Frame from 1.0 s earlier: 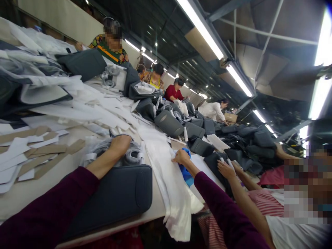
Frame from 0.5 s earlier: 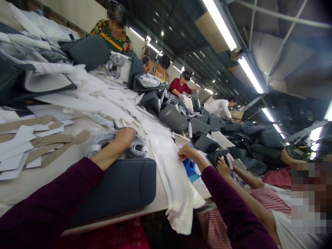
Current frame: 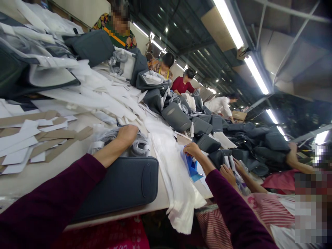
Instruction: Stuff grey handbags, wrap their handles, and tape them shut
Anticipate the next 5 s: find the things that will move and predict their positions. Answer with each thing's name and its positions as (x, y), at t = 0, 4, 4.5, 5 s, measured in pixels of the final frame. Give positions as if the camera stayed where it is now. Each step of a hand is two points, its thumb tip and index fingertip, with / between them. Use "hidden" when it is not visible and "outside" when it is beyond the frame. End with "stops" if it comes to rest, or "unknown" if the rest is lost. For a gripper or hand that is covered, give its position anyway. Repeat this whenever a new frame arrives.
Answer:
translucent wrapping strip: hidden hidden (119, 235) (121, 155)
left hand: (133, 132)/(135, 134) (120, 118)/(119, 117) (123, 117)/(127, 115) (128, 113)/(126, 104)

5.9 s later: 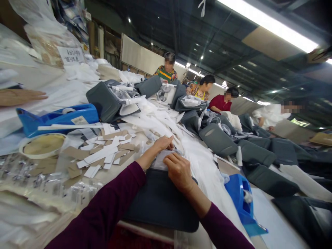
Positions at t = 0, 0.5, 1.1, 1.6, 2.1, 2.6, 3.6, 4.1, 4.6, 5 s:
translucent wrapping strip: (163, 158) (162, 176) (165, 176) (166, 181) (167, 185) (167, 182) (166, 184) (166, 180) (167, 178) (166, 182)
left hand: (174, 136)/(174, 148) (176, 139)/(174, 150) (179, 146)/(181, 149) (154, 201)/(166, 196) (149, 236)/(169, 200) (150, 230)/(168, 199) (155, 207)/(168, 197) (150, 211)/(161, 206) (150, 214)/(162, 210) (150, 218)/(163, 215)
right hand: (168, 160)/(165, 166) (162, 196)/(159, 197) (153, 222)/(154, 206) (193, 239)/(188, 229) outside outside outside (162, 202)/(159, 207) (163, 199)/(162, 202) (172, 181)/(166, 179)

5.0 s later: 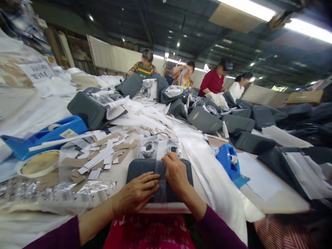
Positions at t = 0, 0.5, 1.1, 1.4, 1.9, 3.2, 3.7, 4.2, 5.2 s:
translucent wrapping strip: (161, 165) (160, 167) (161, 168) (162, 167) (164, 168) (163, 168) (162, 169) (163, 167) (162, 171)
left hand: (153, 194)/(163, 189) (152, 191)/(161, 185) (152, 190)/(162, 186) (152, 192)/(162, 188) (152, 192)/(165, 191) (153, 194)/(163, 192) (153, 193)/(162, 190) (154, 193)/(159, 191) (155, 203)/(161, 197)
right hand: (166, 163)/(161, 163) (159, 141)/(157, 139) (160, 142)/(160, 138) (198, 142)/(195, 142) (243, 166)/(241, 166) (220, 197)/(220, 205) (157, 182)/(157, 183) (155, 185)/(157, 182) (160, 179)/(157, 168)

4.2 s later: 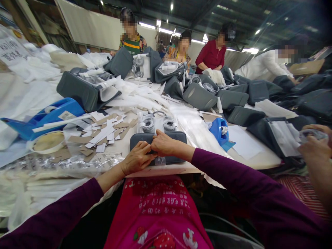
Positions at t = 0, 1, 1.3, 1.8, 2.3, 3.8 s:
right hand: (154, 153)/(156, 151) (158, 149)/(155, 140) (163, 126)/(163, 122) (228, 137)/(225, 131) (233, 133)/(232, 132) (156, 150)/(157, 150)

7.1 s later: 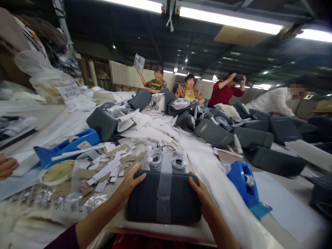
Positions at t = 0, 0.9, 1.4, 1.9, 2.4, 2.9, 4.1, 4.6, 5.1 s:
grey handbag: (164, 189) (159, 193) (157, 213) (170, 204) (184, 196) (183, 196) (155, 173) (154, 174) (158, 205)
translucent wrapping strip: (165, 186) (160, 189) (157, 208) (164, 208) (177, 195) (176, 197) (158, 168) (158, 168) (156, 210)
white foam sheet: hidden hidden hidden hidden hidden hidden (144, 131) (138, 133) (159, 149)
left hand: (147, 173)/(143, 166) (135, 187)/(136, 176) (148, 181)/(148, 165) (196, 185)/(200, 184) (195, 200)/(200, 186) (190, 206)/(198, 190) (181, 194)/(180, 189) (179, 198)/(182, 188) (187, 206)/(184, 190)

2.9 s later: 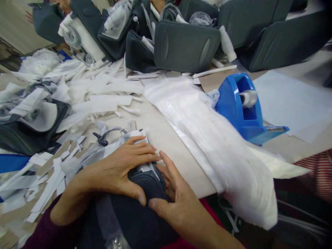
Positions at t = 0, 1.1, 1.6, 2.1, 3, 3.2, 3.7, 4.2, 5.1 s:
grey handbag: (130, 201) (112, 162) (110, 166) (109, 218) (129, 211) (134, 201) (135, 199) (131, 208) (117, 220)
translucent wrapping strip: (108, 220) (113, 155) (111, 157) (107, 227) (106, 234) (110, 223) (108, 214) (110, 227) (96, 241)
white foam sheet: hidden (46, 117) (46, 126) (79, 138) (216, 185) (208, 200) (178, 200) (181, 200) hidden
left hand: (147, 208)/(165, 163) (149, 173)/(147, 168) (146, 182)/(146, 167) (147, 202)/(146, 173) (147, 206)/(152, 169) (145, 206)/(151, 168) (146, 201)/(147, 168) (149, 192)/(156, 162) (150, 200)/(158, 167)
right hand: (151, 203)/(162, 153) (78, 119)/(65, 111) (67, 113)/(66, 110) unknown

